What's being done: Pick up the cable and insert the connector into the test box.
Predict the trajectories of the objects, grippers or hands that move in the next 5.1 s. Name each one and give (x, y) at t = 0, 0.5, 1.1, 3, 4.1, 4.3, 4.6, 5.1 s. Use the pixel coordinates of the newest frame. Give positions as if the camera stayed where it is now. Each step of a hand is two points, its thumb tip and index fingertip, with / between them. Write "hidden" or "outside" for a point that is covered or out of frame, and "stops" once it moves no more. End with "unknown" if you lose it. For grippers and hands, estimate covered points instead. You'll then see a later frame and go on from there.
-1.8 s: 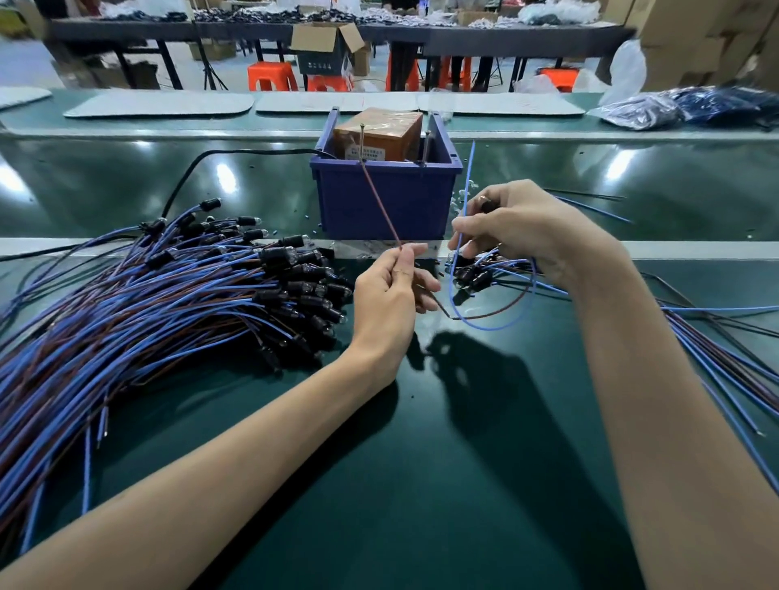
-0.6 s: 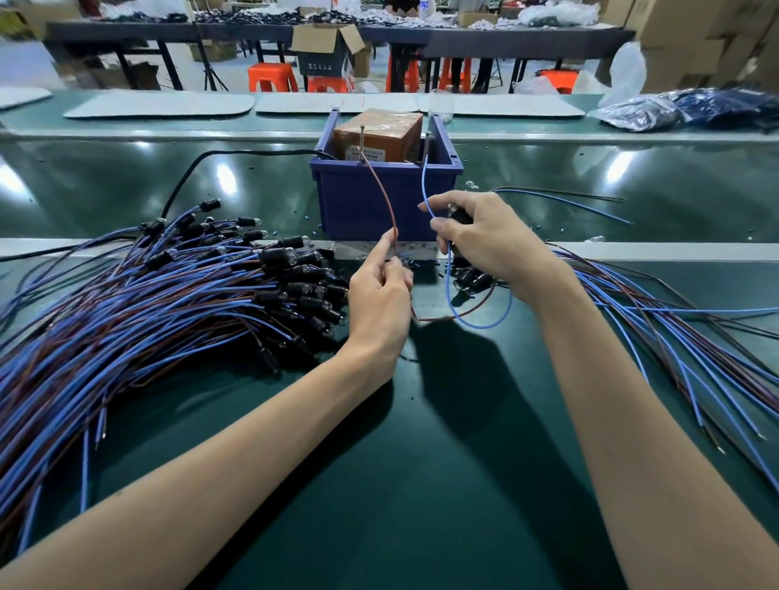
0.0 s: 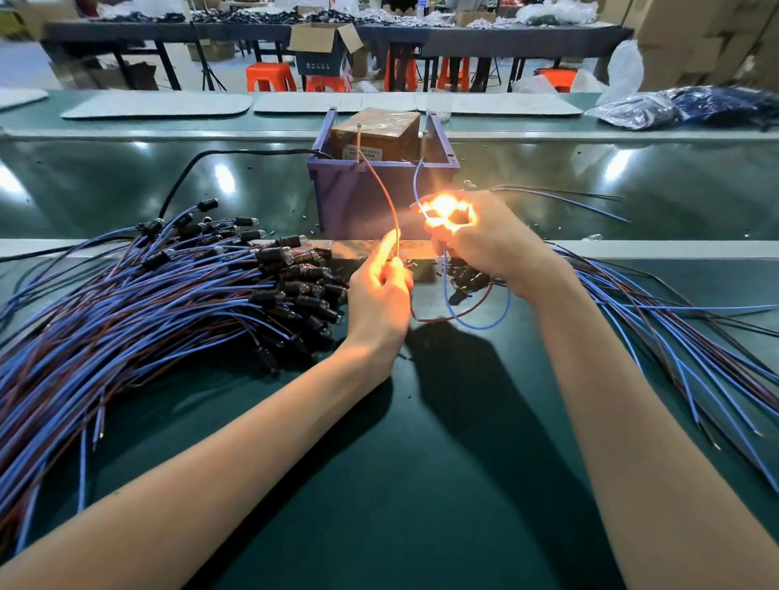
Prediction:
blue and brown cable with black connector: (472, 320) (489, 369) (509, 371) hidden hidden hidden hidden hidden
blue and brown cable with black connector: hidden hidden hidden (287, 202) (446, 317) (445, 310) (445, 313) (446, 318)
left hand: (391, 262)/(388, 228) (423, 265)/(382, 206) (415, 276)/(416, 246) (445, 278)/(456, 288) (411, 246)/(433, 258) (373, 242)/(399, 243) (377, 250)/(402, 244) (386, 258)/(413, 255)
right hand: (438, 229)/(418, 224) (442, 215)/(451, 265) (531, 319)/(564, 312) (355, 153)/(342, 152) (420, 228)/(421, 235) (439, 226)/(431, 225) (436, 221)/(421, 231) (427, 225)/(409, 235)

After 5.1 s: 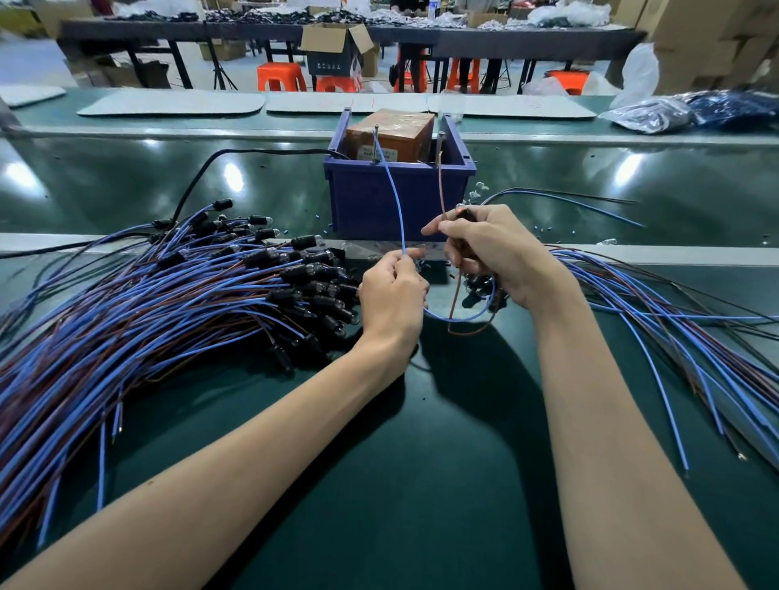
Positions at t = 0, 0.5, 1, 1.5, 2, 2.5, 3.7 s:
blue and brown cable with black connector: (460, 320) (461, 322) (461, 315) (461, 316) (462, 317) (464, 308) (560, 284)
left hand: (401, 259)/(428, 256) (402, 260)/(429, 261) (389, 270)/(409, 255) (388, 268)/(409, 255) (390, 266)/(413, 254) (377, 274)/(395, 255) (562, 338)/(567, 354)
right hand: (442, 227)/(425, 237) (445, 226)/(425, 236) (456, 230)/(437, 238) (447, 227)/(427, 237) (445, 227)/(426, 236) (446, 227)/(427, 236) (542, 183)/(539, 151)

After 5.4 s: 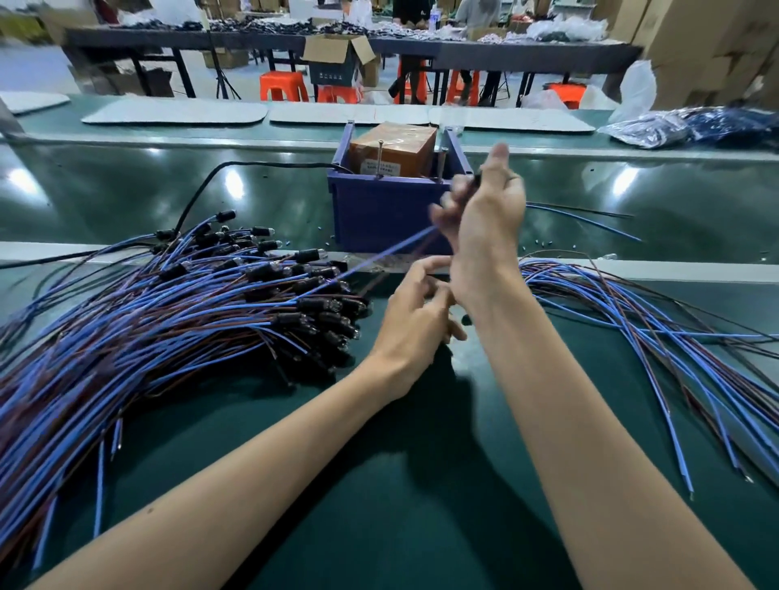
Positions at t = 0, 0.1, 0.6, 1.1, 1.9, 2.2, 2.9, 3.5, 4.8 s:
blue and brown cable with black connector: (377, 258) (400, 262) (444, 294) (459, 321) (470, 323) (477, 326) (482, 329) (481, 324) (483, 300)
left hand: (455, 291)/(463, 272) (452, 278)/(455, 256) (421, 261)/(432, 258) (432, 262)/(454, 283) (408, 269)/(429, 254) (414, 271)/(441, 263) (429, 277)/(456, 274) (411, 276)/(436, 273) (367, 286)/(383, 270)
right hand: (497, 148)/(472, 173) (501, 145)/(489, 179) (460, 224)/(464, 240) (438, 237)/(440, 241) (444, 230)/(429, 250) (440, 238)/(428, 257) (446, 245)/(434, 266) (462, 244)/(452, 262) (489, 238)/(474, 246)

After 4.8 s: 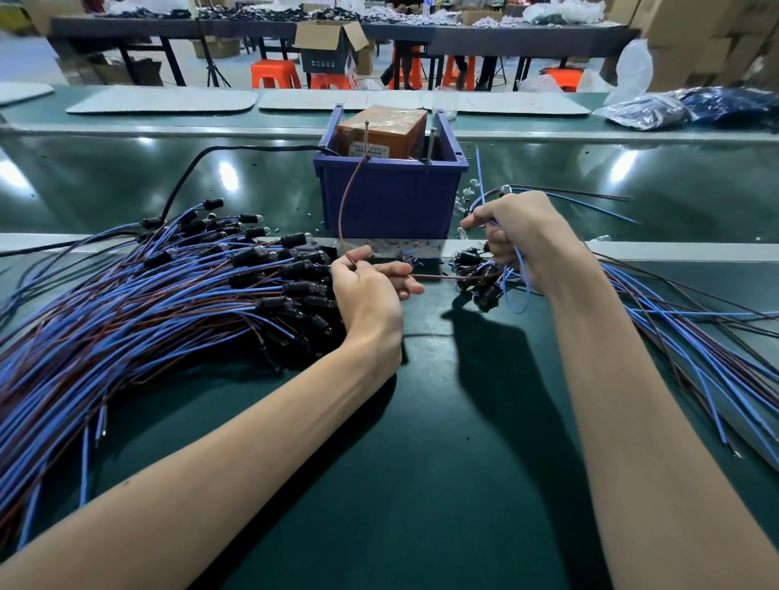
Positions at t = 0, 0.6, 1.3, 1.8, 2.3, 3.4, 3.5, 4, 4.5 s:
blue and brown cable with black connector: (470, 279) (475, 285) (471, 303) (471, 309) (471, 311) (570, 297) (572, 298) hidden hidden
left hand: (355, 270)/(371, 254) (355, 248)/(373, 232) (387, 260)/(413, 247) (403, 265)/(432, 256) (401, 255)/(431, 254) (502, 307)/(503, 338) (502, 303)/(500, 335) unknown
right hand: (479, 220)/(464, 228) (455, 223)/(445, 234) (441, 225)/(434, 243) (435, 226)/(430, 247) (427, 242)/(421, 262) (500, 277)/(477, 243) (483, 286)/(466, 242) (305, 303)/(321, 288) (415, 152)/(402, 175)

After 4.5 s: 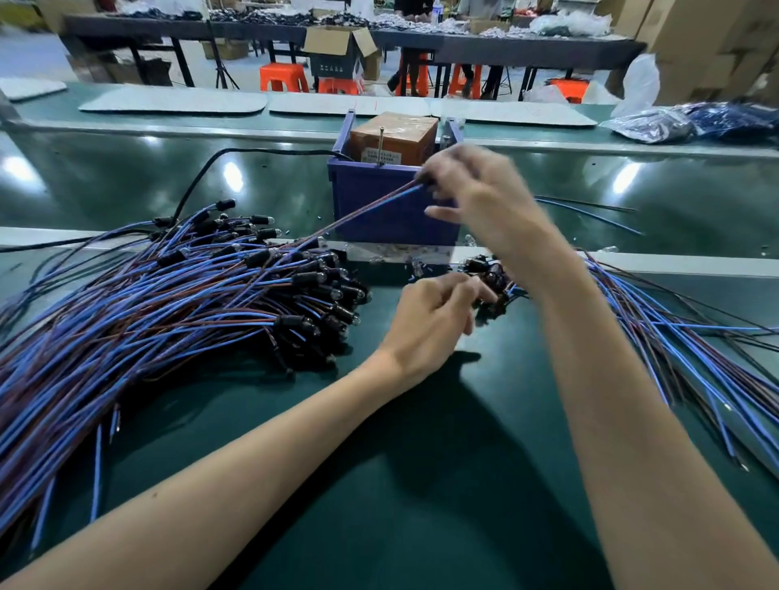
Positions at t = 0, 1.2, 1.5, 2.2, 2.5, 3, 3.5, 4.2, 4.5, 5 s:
blue and brown cable with black connector: (331, 228) (474, 327) (472, 315) (464, 311) (463, 312) (464, 313) (465, 311) (465, 307) (464, 308) (457, 307)
left hand: (468, 277)/(490, 300) (404, 247)/(435, 265) (387, 253)/(407, 243) (383, 254)/(407, 243) (392, 252)/(415, 242) (403, 257)/(430, 253) (377, 259)/(400, 252) (365, 263)/(385, 252) (368, 259)/(392, 249) (388, 254)/(415, 246)
right hand: (430, 160)/(416, 182) (453, 220)/(456, 223) (460, 222)/(451, 230) (465, 216)/(453, 218) (459, 215)/(438, 220) (459, 216)/(437, 219) (459, 217)/(434, 219) (454, 216)/(432, 220) (446, 214)/(427, 219) (468, 220)/(449, 221)

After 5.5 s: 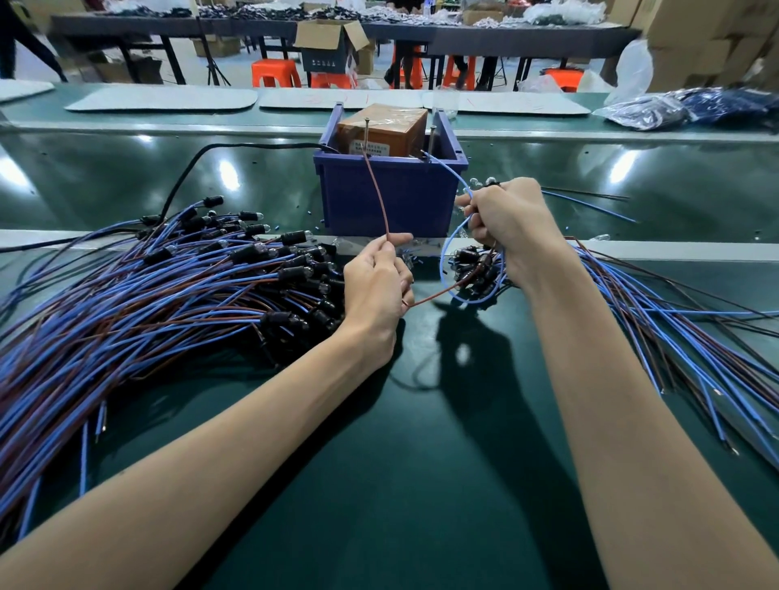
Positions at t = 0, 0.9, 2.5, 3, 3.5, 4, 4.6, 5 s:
blue and brown cable with black connector: (450, 288) (484, 353) hidden hidden hidden hidden hidden hidden
blue and brown cable with black connector: hidden hidden (247, 245) (397, 256) (451, 310) (452, 302) (457, 308) (458, 312)
left hand: (385, 249)/(412, 242) (424, 246)/(372, 209) (447, 279)/(459, 276) (383, 235)/(406, 222) (411, 236)/(441, 244) (395, 232)/(420, 230) (375, 244)/(398, 231) (388, 251)/(417, 245)
right hand: (480, 209)/(458, 207) (447, 224)/(445, 252) (335, 209)/(326, 196) (453, 179)/(451, 199) (421, 221)/(429, 238) (440, 203)/(447, 215) (446, 227)/(426, 237) (438, 231)/(423, 240)

